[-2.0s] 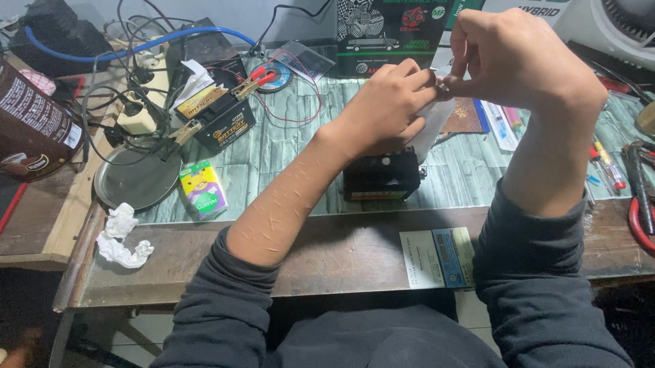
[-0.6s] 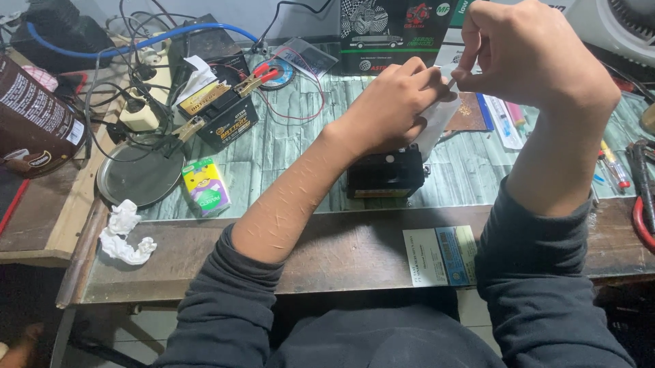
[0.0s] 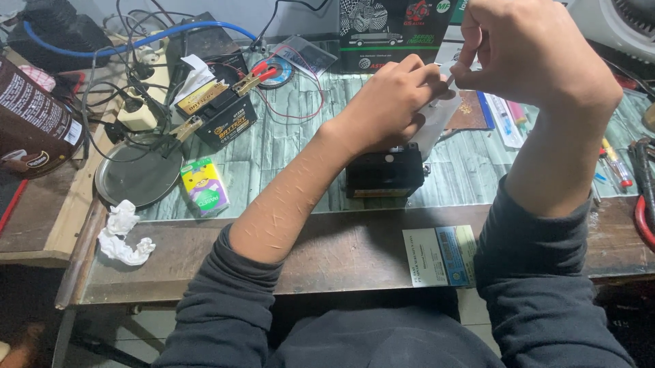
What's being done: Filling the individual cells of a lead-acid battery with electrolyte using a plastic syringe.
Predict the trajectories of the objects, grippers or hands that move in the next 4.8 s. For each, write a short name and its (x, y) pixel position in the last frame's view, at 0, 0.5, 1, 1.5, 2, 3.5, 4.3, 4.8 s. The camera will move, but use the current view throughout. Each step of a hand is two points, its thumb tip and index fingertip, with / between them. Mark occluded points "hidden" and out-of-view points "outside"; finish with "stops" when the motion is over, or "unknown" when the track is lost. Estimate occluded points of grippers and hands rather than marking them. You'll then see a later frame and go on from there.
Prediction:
clear plastic syringe with blue needle hub: (447, 82) (444, 82) (444, 80) (444, 79) (445, 78) (451, 51) (402, 112) (395, 123)
left hand: (421, 114)/(437, 86) (420, 114)/(426, 92) (421, 113)/(430, 91) (421, 113)/(433, 93) (420, 116)/(423, 101) (439, 85)/(446, 60) (399, 138)/(393, 134) (398, 148)/(386, 143)
right hand: (463, 71)/(475, 50) (463, 70)/(472, 54) (461, 70)/(470, 53) (459, 63)/(471, 52) (464, 63)/(472, 51) (470, 8)/(502, 23) (417, 76)/(439, 72) (410, 78)/(430, 78)

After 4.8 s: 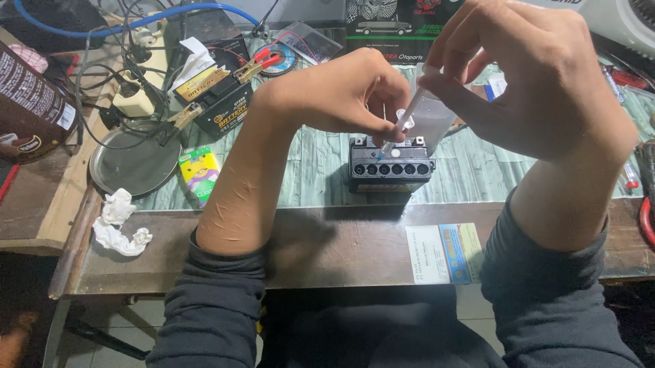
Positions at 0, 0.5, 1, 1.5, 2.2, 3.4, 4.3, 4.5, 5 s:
clear plastic syringe with blue needle hub: (405, 117) (387, 137) (381, 149) (385, 150) (380, 153) (379, 159) stops
left hand: (407, 143)/(395, 137) (396, 167)/(397, 141) (378, 107)/(373, 140) (410, 134)/(392, 158) (385, 132)/(381, 154) (407, 142)/(383, 160) (404, 144)/(371, 160) stops
right hand: (424, 69)/(446, 68) (394, 119)/(407, 108) (387, 141)/(390, 139) (396, 131)/(412, 117) (390, 146)/(396, 140) (391, 145)/(412, 145) (391, 147)/(405, 148) (387, 149)/(407, 149) (386, 149)/(409, 151)

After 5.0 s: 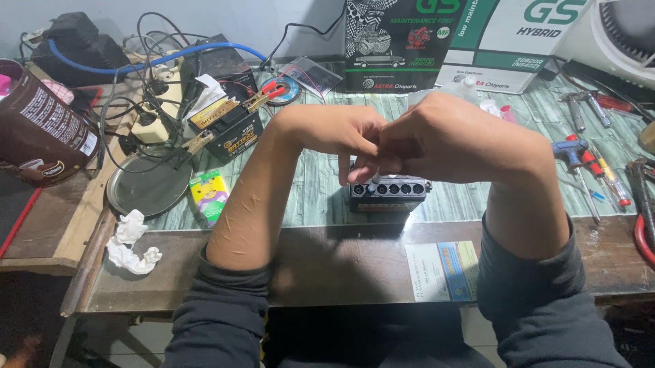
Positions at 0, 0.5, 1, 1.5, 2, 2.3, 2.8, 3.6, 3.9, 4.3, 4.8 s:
clear plastic syringe with blue needle hub: (375, 180) (376, 179) (375, 179) (375, 179) (376, 178) (377, 180) (376, 179) (374, 178) (375, 179) (415, 131) (463, 80)
left hand: (399, 168)/(370, 177) (399, 169)/(370, 178) (395, 171)/(375, 181) (395, 174)/(365, 181) (394, 176)/(368, 180) (397, 178)/(368, 182) (392, 173)/(389, 177) (383, 169)/(393, 172) (394, 181)/(382, 178) (412, 112)/(417, 97) (439, 118)/(441, 90)
right hand: (381, 170)/(402, 172) (384, 171)/(400, 171) (381, 171)/(397, 171) (377, 173)/(397, 164) (375, 174)/(399, 166) (382, 176)/(390, 162) (383, 177)/(389, 175) (388, 177)/(381, 174) (382, 174)/(393, 177) (429, 129)/(445, 116) (473, 63)/(489, 61)

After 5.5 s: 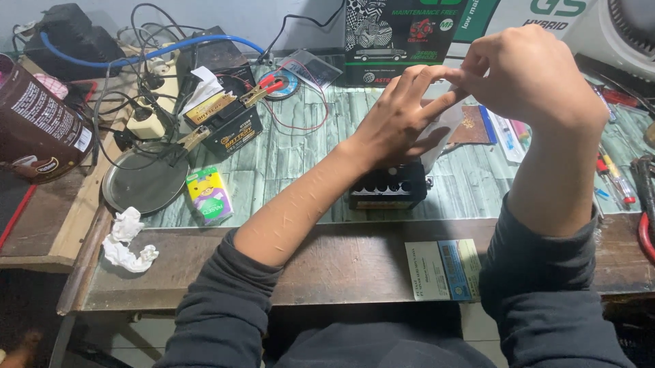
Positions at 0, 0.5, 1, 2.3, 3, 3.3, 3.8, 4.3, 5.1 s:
clear plastic syringe with blue needle hub: (457, 90) (457, 93) (452, 105) stops
left hand: (444, 125)/(453, 96) (444, 130)/(462, 101) (449, 137)/(451, 118) (450, 138)/(463, 113) (451, 139)/(459, 115) (449, 139)/(458, 115) (448, 139)/(460, 114) (448, 134)/(460, 113) (443, 136)/(460, 110)
right hand: (457, 76)/(476, 86) (458, 78)/(485, 101) (457, 106)/(495, 116) (469, 101)/(499, 110) (460, 103)/(492, 110) (461, 103)/(491, 108) (462, 101)/(490, 108) (464, 99)/(491, 107) (462, 88)/(480, 96)

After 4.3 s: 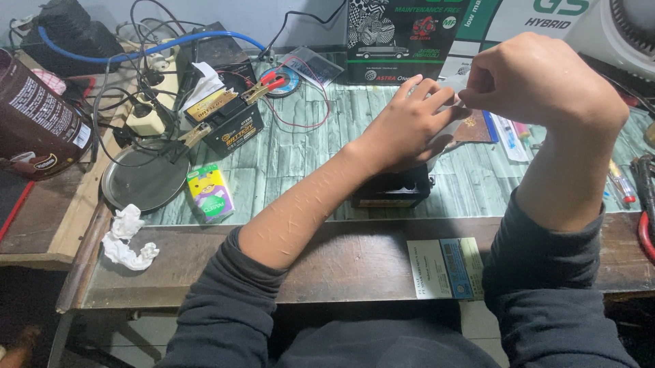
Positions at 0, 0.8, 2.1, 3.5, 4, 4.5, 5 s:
clear plastic syringe with blue needle hub: (456, 102) (458, 101) (458, 98) (455, 71) (448, 96) (464, 149) (431, 154)
left hand: (451, 133)/(464, 112) (446, 134)/(464, 108) (445, 135)/(461, 109) (452, 95)/(458, 82) (453, 99)/(452, 78) (456, 162)/(462, 88) (433, 172)/(432, 89)
right hand: (468, 97)/(495, 106) (466, 87)/(484, 94) (468, 84)/(495, 92) (471, 53)/(493, 53) (466, 89)/(502, 84) (497, 109)/(471, 111) (438, 104)/(440, 109)

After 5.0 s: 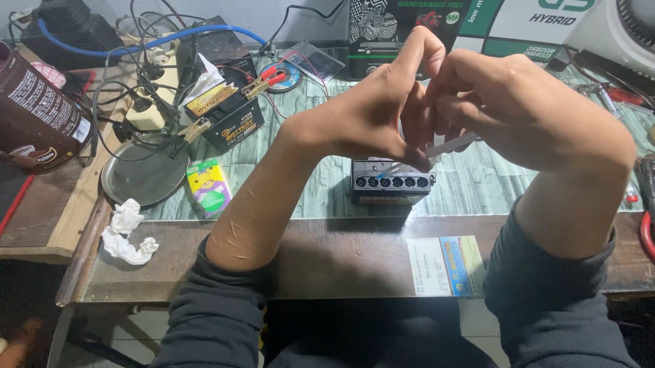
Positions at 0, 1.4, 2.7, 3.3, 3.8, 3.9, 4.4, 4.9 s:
clear plastic syringe with blue needle hub: (432, 152) (433, 155) (422, 161) (419, 157) (415, 159) (415, 158) (424, 160) (422, 159)
left hand: (434, 171)/(434, 86) (437, 164)/(438, 94) (392, 163)/(396, 117) (389, 159)/(396, 116) (386, 158)/(388, 116) (379, 150)/(391, 114) (390, 166)/(393, 119) (390, 168)/(391, 119)
right hand: (440, 101)/(442, 107) (433, 132)/(432, 138) (407, 140)/(407, 170) (395, 138)/(396, 166) (396, 128)/(382, 140) (395, 129)/(379, 139) (394, 133)/(395, 154) (398, 128)/(388, 150)

